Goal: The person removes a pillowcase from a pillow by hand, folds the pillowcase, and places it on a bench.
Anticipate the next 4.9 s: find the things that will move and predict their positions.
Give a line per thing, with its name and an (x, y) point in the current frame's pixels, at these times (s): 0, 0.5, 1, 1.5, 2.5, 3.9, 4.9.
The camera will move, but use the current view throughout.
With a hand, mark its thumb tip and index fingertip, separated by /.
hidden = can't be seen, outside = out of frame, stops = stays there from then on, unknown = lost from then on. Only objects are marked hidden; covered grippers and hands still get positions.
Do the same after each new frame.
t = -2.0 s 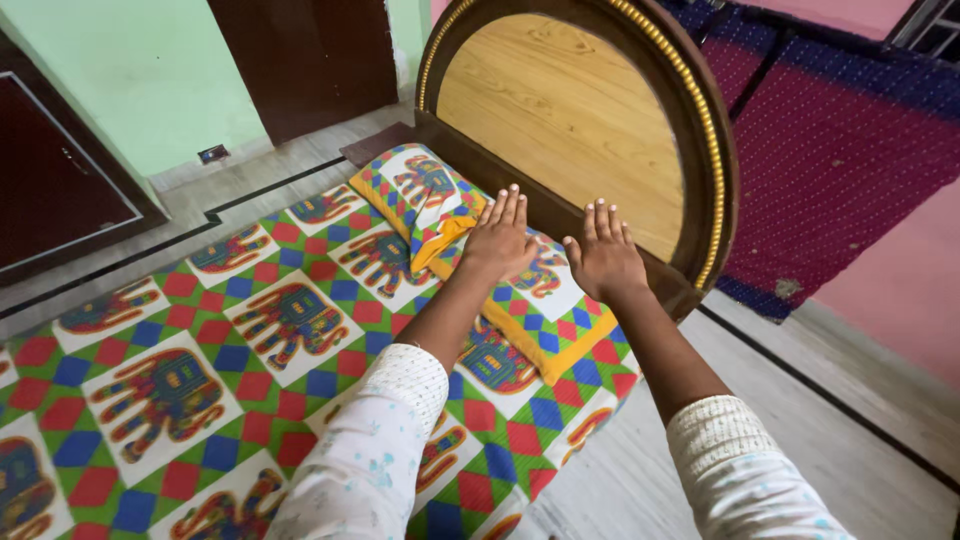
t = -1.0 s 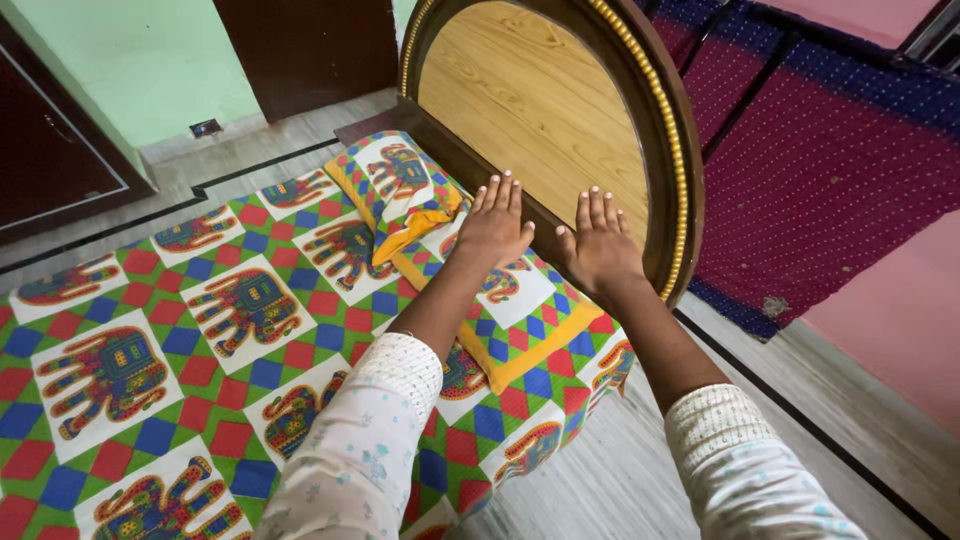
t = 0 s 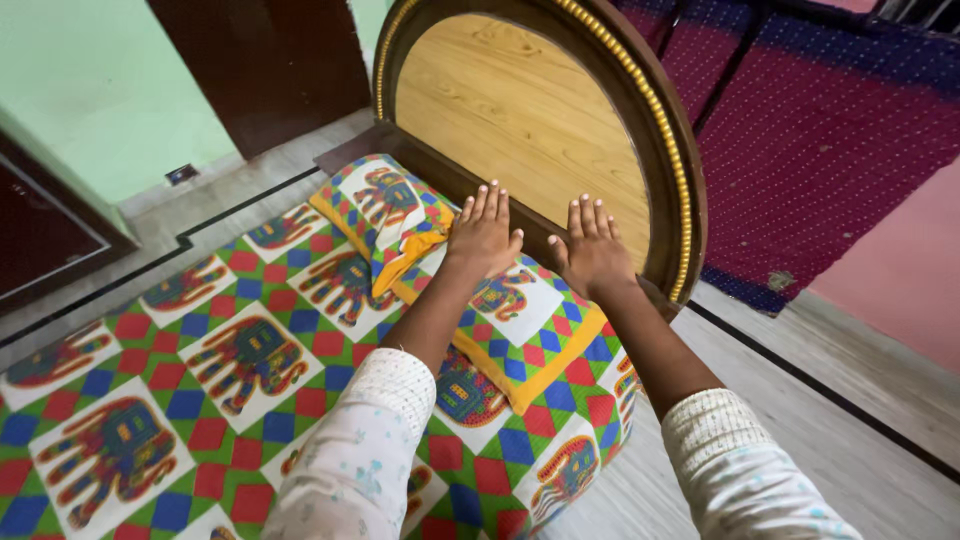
elephant-print pillowcase with yellow border: (518, 315) (518, 315) (518, 315) (518, 315) (518, 315) (518, 315) (522, 294)
left hand: (519, 232)/(499, 188) (500, 240)/(483, 203) (470, 211)/(449, 183) (454, 212)/(433, 189) (466, 310)/(448, 288) (455, 275)/(431, 266) (535, 259)/(523, 260)
right hand: (554, 238)/(578, 201) (527, 251)/(544, 219) (495, 219)/(502, 191) (480, 243)/(482, 218) (495, 318)/(503, 295) (496, 330)/(494, 292) (514, 219)/(514, 198)

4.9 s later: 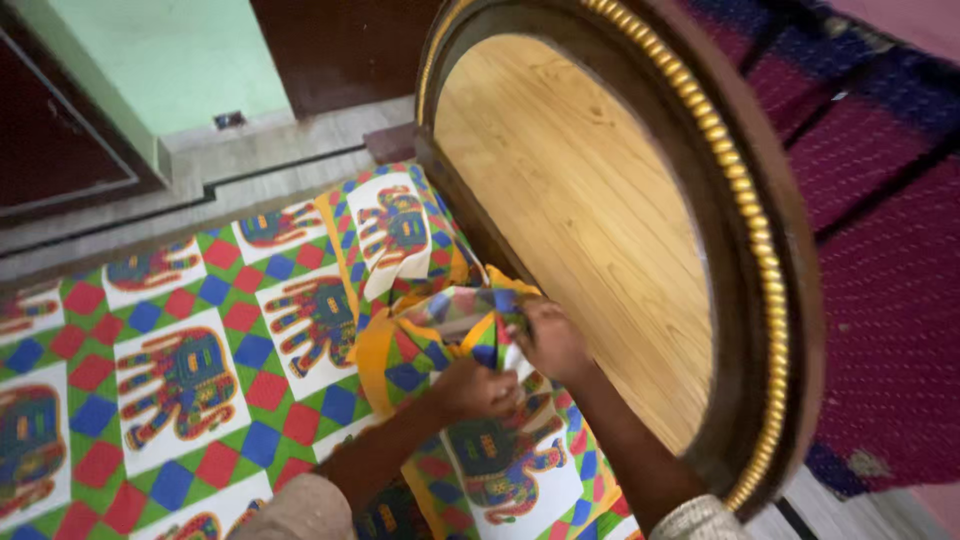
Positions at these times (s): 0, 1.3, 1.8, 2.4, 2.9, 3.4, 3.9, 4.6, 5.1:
elephant-print pillowcase with yellow border: (492, 428) (515, 539) (510, 514) (538, 520) (528, 503) (530, 500) (539, 521) (546, 531) (528, 521)
grey floral pillow: hidden (534, 442) (493, 445) (522, 448) (511, 420) (506, 416) (489, 430) (518, 462) (502, 447)
left hand: (517, 399)/(504, 391) (470, 474)/(477, 453) (431, 438)/(414, 400) (496, 442)/(516, 414) (507, 441)/(511, 403) (502, 450)/(501, 415) (448, 505)/(455, 436) (534, 469)/(516, 428) (458, 452)/(470, 415)
right hand: (510, 330)/(520, 300) (618, 493)/(641, 449) (634, 489)/(656, 466) (538, 444)/(521, 416) (514, 453)/(517, 407) (515, 456)/(508, 421) (542, 418)/(536, 400) (563, 449)/(569, 419) (597, 421)/(602, 390)

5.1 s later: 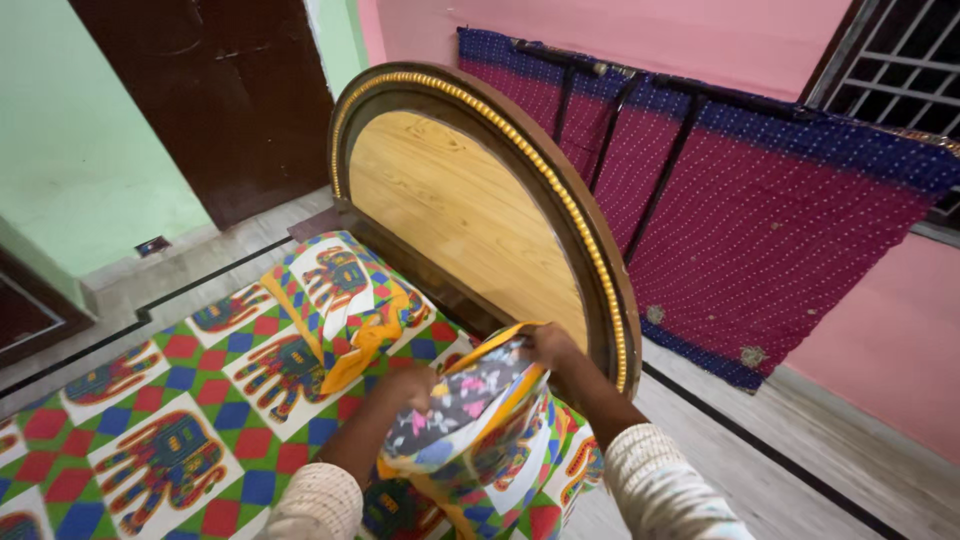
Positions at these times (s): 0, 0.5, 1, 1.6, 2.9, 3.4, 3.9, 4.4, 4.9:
elephant-print pillowcase with yellow border: (492, 450) (512, 445) (487, 436) (358, 404) (444, 462) (457, 480) (465, 475) (434, 418) (236, 451)
grey floral pillow: (458, 402) (425, 408) (425, 399) (373, 318) (413, 396) (467, 408) (464, 409) (398, 301) (339, 305)
left hand: (425, 417)/(428, 392) (519, 383)/(495, 361) (468, 340)/(474, 336) (401, 280)/(400, 276) (372, 389)/(359, 363) (379, 395)/(376, 386) (388, 398)/(392, 400) (343, 332)/(343, 314) (395, 464)/(369, 429)
right hand: (517, 355)/(516, 335) (522, 379)/(509, 334) (509, 353)/(509, 322) (443, 340)/(456, 305) (445, 376)/(442, 361) (406, 418)/(423, 389) (418, 379)/(434, 362) (367, 227)/(384, 244) (313, 197)/(333, 220)

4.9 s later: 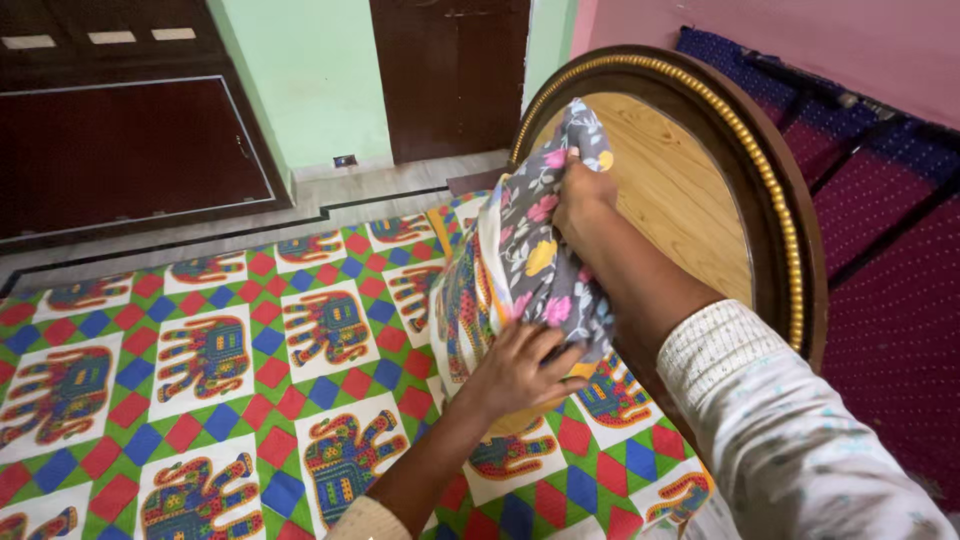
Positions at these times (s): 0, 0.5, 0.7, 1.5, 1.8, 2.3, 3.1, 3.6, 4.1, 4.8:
elephant-print pillowcase with yellow border: (473, 322) (515, 403) (542, 427) (453, 495) (425, 490) (428, 496) (434, 485) (445, 495) (438, 466) (429, 454)
grey floral pillow: (552, 247) (570, 295) (612, 321) (537, 441) (535, 502) (525, 506) (526, 459) (490, 449) (458, 393) (423, 377)
left hand: (584, 385)/(578, 348) (497, 414)/(483, 367) (494, 368)/(495, 345) (438, 383)/(461, 375) (441, 409)/(465, 409) (418, 442)/(432, 444) (447, 402)/(454, 392) (437, 377)/(444, 369) (491, 448)/(526, 376) (448, 379)/(454, 351)
right hand: (572, 149)/(574, 175) (655, 196)/(639, 209) (694, 249)/(670, 258) (589, 439)/(573, 449) (455, 413)/(501, 380) (483, 435)/(495, 424) (466, 385)/(479, 375) (567, 422)/(608, 417) (539, 407)/(560, 399) (533, 460)/(538, 452)

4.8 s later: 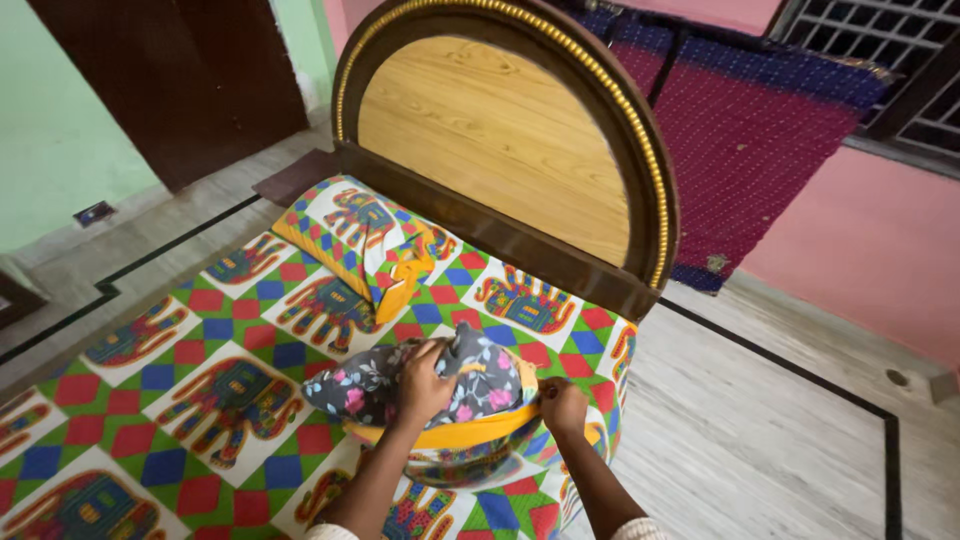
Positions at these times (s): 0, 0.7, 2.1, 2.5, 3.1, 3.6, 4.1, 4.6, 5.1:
elephant-print pillowcase with yellow border: (458, 450) (462, 461) (517, 470) (494, 497) (470, 511) (470, 511) (474, 489) (485, 470) (499, 476)
grey floral pillow: (435, 382) (430, 388) (575, 427) (562, 427) (512, 439) (459, 422) (419, 423) (399, 389) (419, 390)
left hand: (460, 370)/(451, 341) (480, 374)/(465, 337) (462, 376)/(460, 366) (425, 372)/(428, 373) (484, 383)/(473, 354) (537, 440)/(520, 360) (477, 390)/(480, 370) (425, 314)/(417, 286) (448, 320)/(440, 292)
right hand: (545, 393)/(544, 384) (478, 351)/(477, 333) (534, 375)/(559, 370) (531, 357)/(558, 345) (480, 405)/(487, 362) (538, 417)/(551, 365) (561, 412)/(558, 413) (556, 361)/(557, 361) (593, 373)/(600, 378)

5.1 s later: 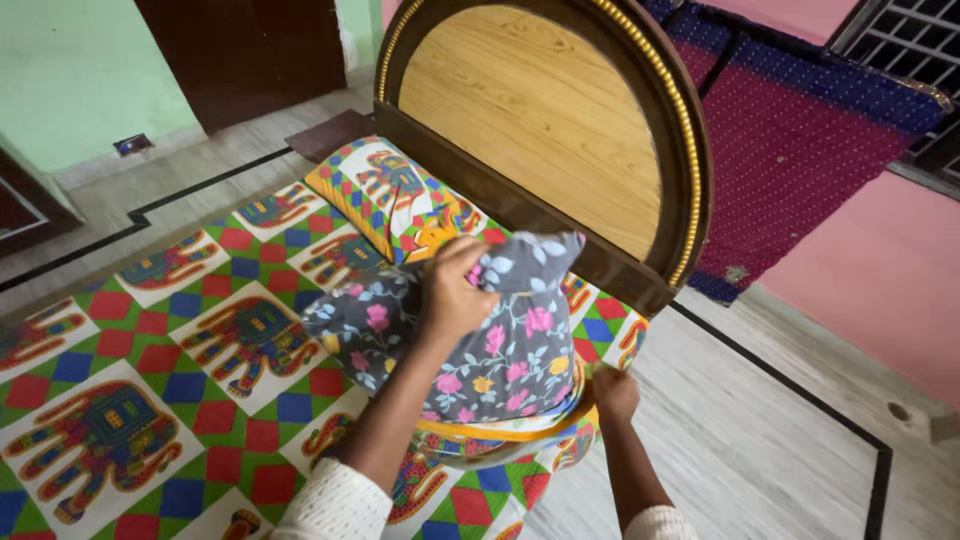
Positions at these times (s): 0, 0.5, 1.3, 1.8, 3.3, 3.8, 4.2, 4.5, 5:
elephant-print pillowcase with yellow border: (502, 441) (502, 453) (476, 450) (483, 437) (477, 397) (474, 411) (444, 479) (444, 479) (459, 443)
grey floral pillow: (458, 337) (474, 367) (552, 374) (571, 390) (647, 365) (646, 399) (534, 387) (482, 419) (438, 360)
left hand: (493, 277)/(490, 248) (537, 328)/(545, 304) (485, 345)/(507, 336) (459, 332)/(451, 327) (486, 289)/(478, 298) (458, 307)/(443, 314) (465, 262)/(472, 270) (537, 416)/(545, 355) (438, 328)/(444, 286)
right hand: (607, 358)/(612, 364) (535, 354)/(552, 303) (494, 391)/(512, 324) (533, 356)/(550, 330) (646, 283)/(662, 260) (626, 338)/(649, 302) (511, 352)/(506, 335) (406, 396)/(394, 382) (500, 414)/(503, 402)

